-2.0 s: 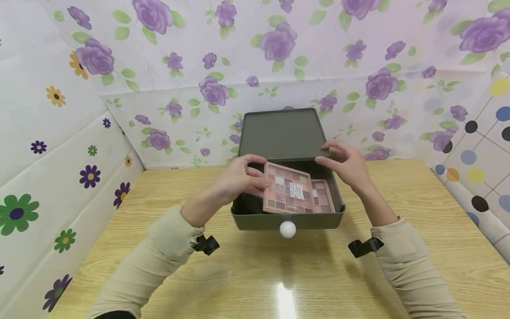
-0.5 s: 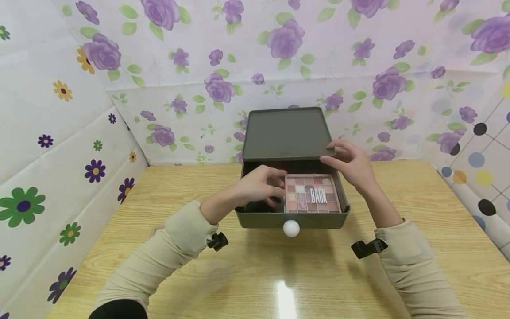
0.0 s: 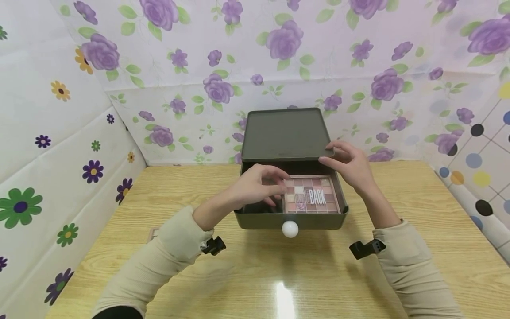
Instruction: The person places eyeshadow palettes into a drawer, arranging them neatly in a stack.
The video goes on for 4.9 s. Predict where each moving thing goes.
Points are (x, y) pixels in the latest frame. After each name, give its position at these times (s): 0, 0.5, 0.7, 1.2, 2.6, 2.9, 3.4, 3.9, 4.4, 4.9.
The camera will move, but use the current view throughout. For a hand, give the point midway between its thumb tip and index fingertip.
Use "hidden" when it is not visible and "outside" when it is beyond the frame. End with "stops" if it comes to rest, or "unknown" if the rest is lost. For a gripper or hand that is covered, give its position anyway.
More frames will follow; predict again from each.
pink eyeshadow palette with white lettering: (153, 233) (153, 233) (153, 233) (153, 233) (153, 233) (153, 233) (153, 233) (167, 244) stops
left hand: (284, 185) (269, 184) (260, 182) (237, 189) (187, 220) (181, 222) (169, 225) (167, 234) stops

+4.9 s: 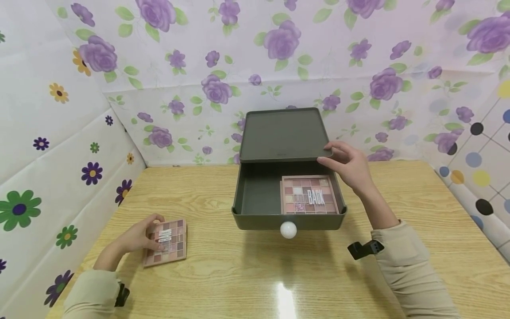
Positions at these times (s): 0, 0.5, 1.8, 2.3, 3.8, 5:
pink eyeshadow palette with white lettering: (166, 243) (169, 240) (178, 223) (180, 208) (187, 173) (218, 167)
left hand: (166, 233) (162, 227) (168, 205) (167, 191) (163, 161) (196, 152)

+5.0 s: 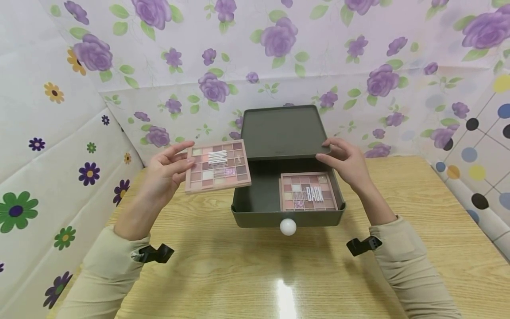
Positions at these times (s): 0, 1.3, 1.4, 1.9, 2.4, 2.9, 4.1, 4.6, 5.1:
pink eyeshadow palette with white lettering: (218, 166) (267, 172) (271, 173) (286, 183) (302, 186) (307, 189) stops
left hand: (194, 151) (243, 155) (246, 155) (264, 162) (276, 168) (278, 176) (275, 217) (285, 230) (286, 228)

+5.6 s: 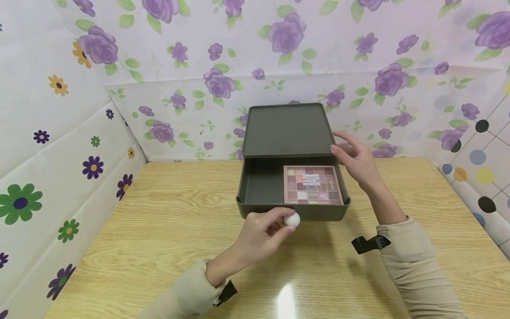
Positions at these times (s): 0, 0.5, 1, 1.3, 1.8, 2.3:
pink eyeshadow palette with white lettering: (312, 185) (312, 181) (311, 172) (310, 166) (309, 162) hidden
dark green drawer with white knob: (292, 190) (293, 185) (293, 179) (291, 174) (291, 169) (290, 165)
left hand: (291, 221) (291, 216) (291, 204) (290, 194) (289, 183) (287, 174)

